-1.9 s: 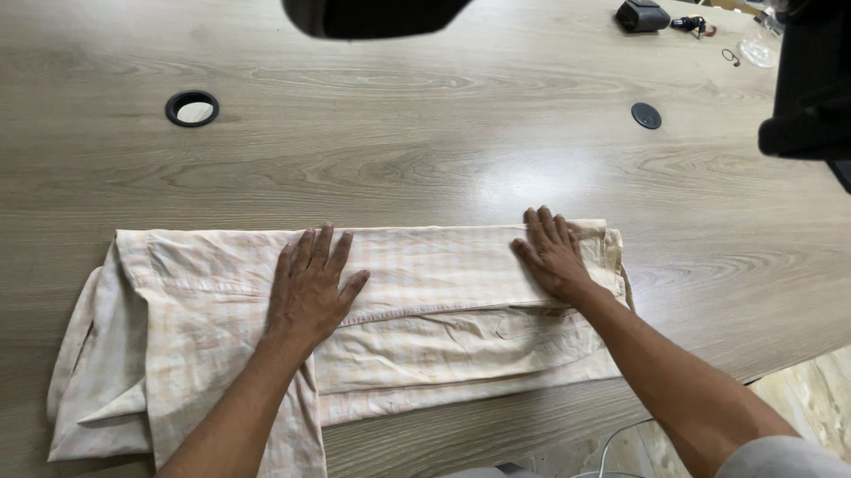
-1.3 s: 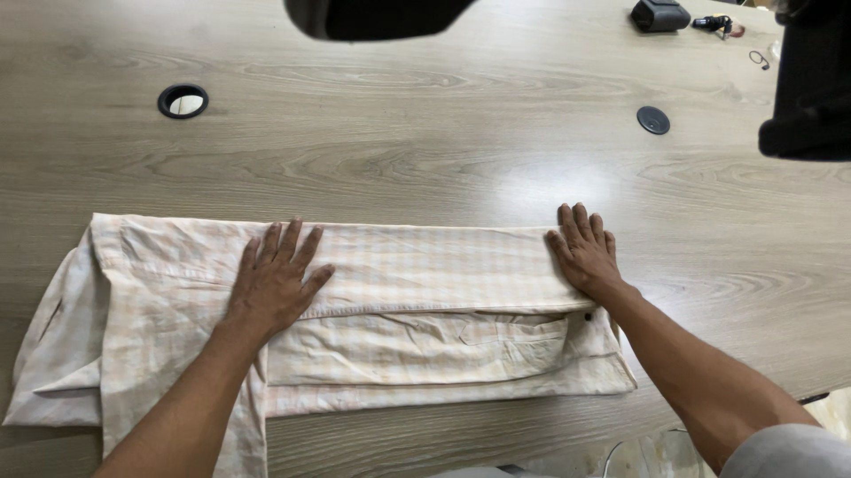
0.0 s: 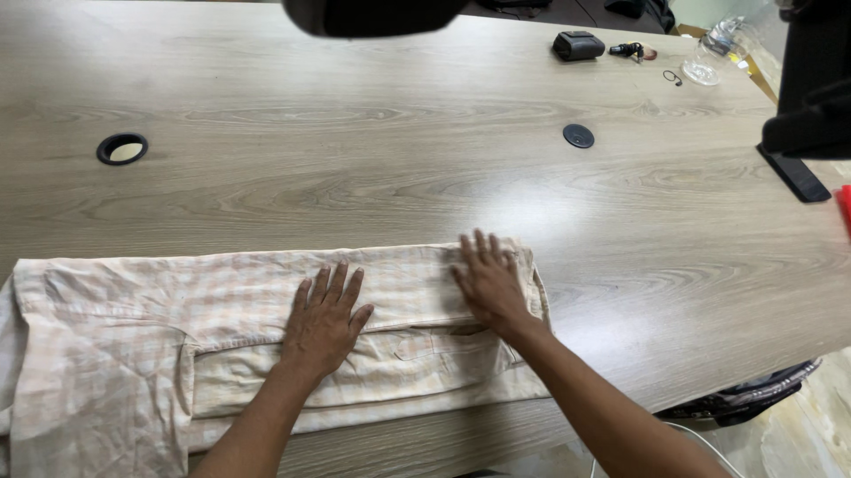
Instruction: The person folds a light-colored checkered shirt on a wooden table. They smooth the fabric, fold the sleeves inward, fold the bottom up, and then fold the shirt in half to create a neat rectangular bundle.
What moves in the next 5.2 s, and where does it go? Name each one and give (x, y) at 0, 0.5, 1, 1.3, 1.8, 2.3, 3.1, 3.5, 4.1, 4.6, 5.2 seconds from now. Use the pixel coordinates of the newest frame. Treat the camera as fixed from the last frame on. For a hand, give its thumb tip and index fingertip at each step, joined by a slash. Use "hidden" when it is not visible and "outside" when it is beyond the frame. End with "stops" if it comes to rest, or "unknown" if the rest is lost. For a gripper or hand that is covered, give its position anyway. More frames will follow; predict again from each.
left hand: (370, 307)/(359, 271) (375, 308)/(363, 271) (295, 304)/(289, 278) (141, 297)/(118, 267) (131, 274)/(118, 237) (134, 285)/(127, 246) (246, 296)/(239, 255) (245, 300)/(239, 259) (247, 300)/(242, 260) (367, 326)/(362, 285) (362, 321)/(359, 280)
right hand: (459, 268)/(469, 236) (514, 288)/(523, 258) (432, 274)/(448, 239) (306, 301)/(324, 259) (205, 293)/(231, 251) (296, 287)/(336, 242) (416, 264)/(445, 228) (497, 242)/(530, 220) (468, 264)/(499, 236) (392, 296)/(412, 257) (507, 281)/(525, 255)

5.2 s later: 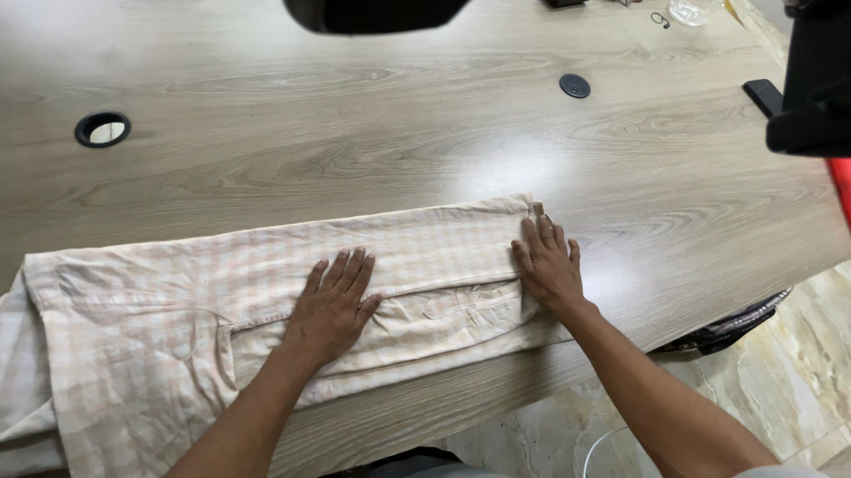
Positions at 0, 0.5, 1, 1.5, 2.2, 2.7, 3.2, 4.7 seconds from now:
light checkered shirt: (273, 325) (273, 325) (273, 325) (258, 332) (238, 361) (246, 455) outside (267, 383)
left hand: (380, 298)/(369, 258) (290, 383)/(279, 358) outside outside outside outside outside outside
right hand: (516, 245)/(529, 218) (382, 368)/(376, 342) outside outside outside outside outside outside

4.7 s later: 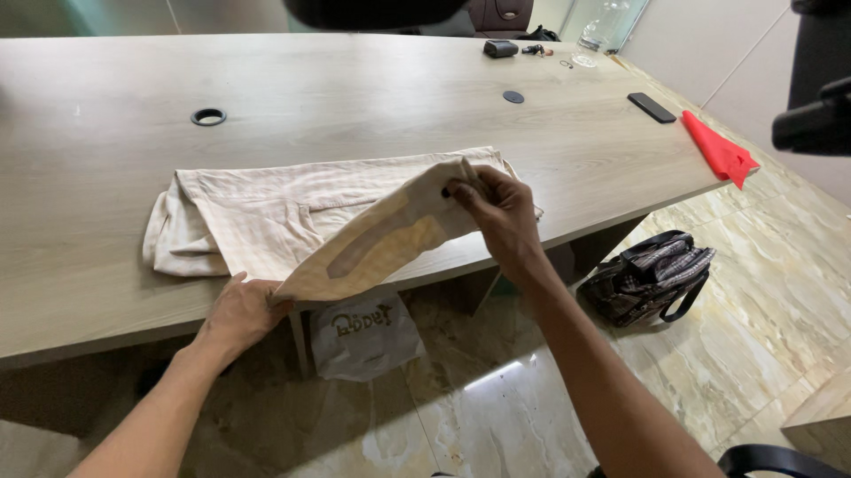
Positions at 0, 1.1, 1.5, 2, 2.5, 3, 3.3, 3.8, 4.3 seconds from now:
left hand: (290, 300)/(288, 295) (210, 221)/(196, 226) (219, 212)/(206, 218) (216, 200)/(214, 197) (362, 199)/(354, 182) (335, 212)/(321, 190) (286, 218)/(268, 197) (339, 185)/(327, 171) (280, 190)/(263, 171)
right hand: (456, 190)/(449, 182) (485, 149)/(484, 156) (487, 171)/(490, 177) (487, 170)/(497, 167) (369, 190)/(373, 174) (441, 183)/(449, 164) (469, 179)/(483, 167) (380, 178)/(384, 163) (424, 168)/(433, 156)

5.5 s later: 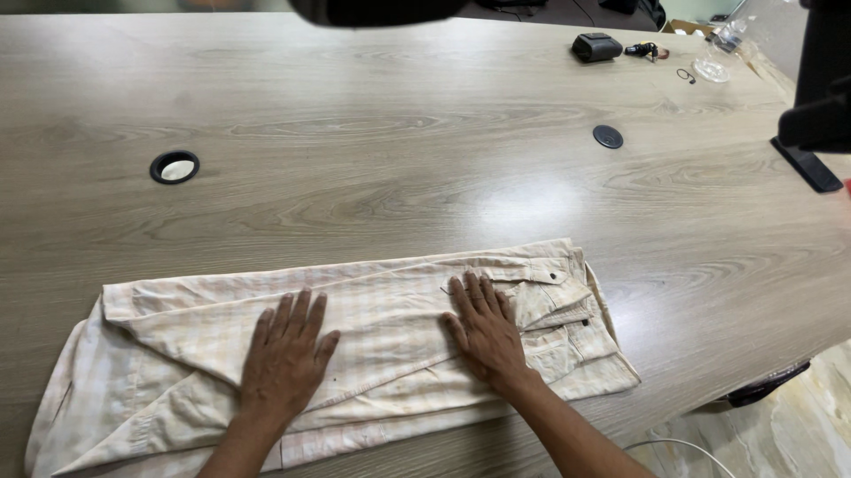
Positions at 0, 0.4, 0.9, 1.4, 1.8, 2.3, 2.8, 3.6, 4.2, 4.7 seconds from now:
light checkered shirt: (339, 356) (332, 360) (332, 361) (327, 351) (334, 356) (344, 359) (321, 359) (291, 363) (285, 364) (282, 364)
left hand: (336, 337)/(321, 295) (336, 326)/(317, 291) (399, 344)/(388, 306) (401, 345)/(389, 307) (419, 333)/(406, 302) (459, 285)/(462, 293) (444, 304)/(442, 307) (449, 316)/(412, 296) (495, 391)/(463, 335) (491, 387)/(459, 333)
right hand: (446, 319)/(457, 277) (524, 303)/(536, 280) (552, 271)/(570, 293) (539, 290)/(559, 280) (548, 288)/(573, 260) (479, 319)/(479, 290) (462, 342)/(466, 298) (458, 274)/(467, 243) (419, 282)/(417, 245) (429, 288)/(427, 254)

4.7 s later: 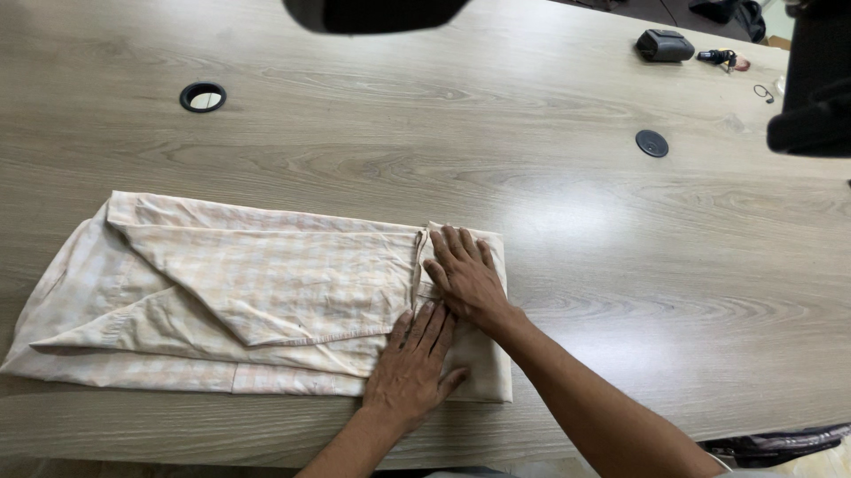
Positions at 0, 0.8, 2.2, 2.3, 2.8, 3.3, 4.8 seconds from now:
light checkered shirt: (273, 303) (289, 306) (334, 306) (376, 311) (497, 307) (449, 315) (445, 311)
left hand: (469, 372)/(449, 313) (464, 347)/(459, 301) (505, 291)/(493, 276) (535, 294)/(532, 283) (443, 278)/(456, 274) (392, 277)/(383, 265) (388, 238)/(372, 217)
right hand: (429, 262)/(437, 230) (469, 259)/(475, 239) (547, 278)/(504, 275) (562, 280)/(524, 274) (602, 276)/(568, 271) (564, 277)/(548, 271) (521, 269)/(542, 249)

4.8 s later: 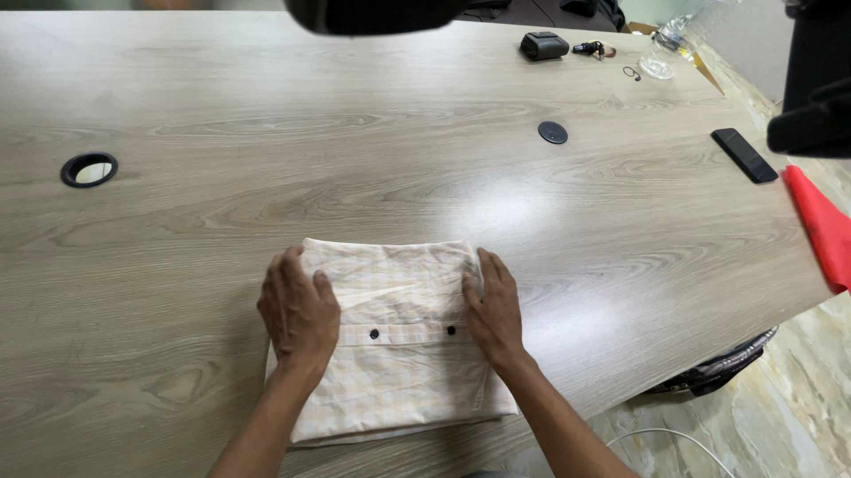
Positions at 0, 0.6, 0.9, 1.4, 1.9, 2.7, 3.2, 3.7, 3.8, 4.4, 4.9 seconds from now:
left hand: (326, 276)/(305, 257) (357, 280)/(337, 248) (337, 267)/(321, 242) (399, 342)/(384, 301) (380, 358)/(357, 304) (343, 272)/(331, 246) (404, 337)/(393, 299) (332, 345)/(299, 307) (304, 340)/(259, 313) (355, 295)/(334, 260) (307, 275)/(284, 252)
right hand: (463, 278)/(479, 252) (433, 278)/(453, 248) (456, 269)/(475, 243) (407, 336)/(420, 298) (434, 347)/(453, 304) (445, 276)/(464, 248) (424, 334)/(436, 296) (479, 334)/(498, 302) (485, 327)/(503, 302) (404, 276)/(411, 241) (433, 254)/(450, 227)

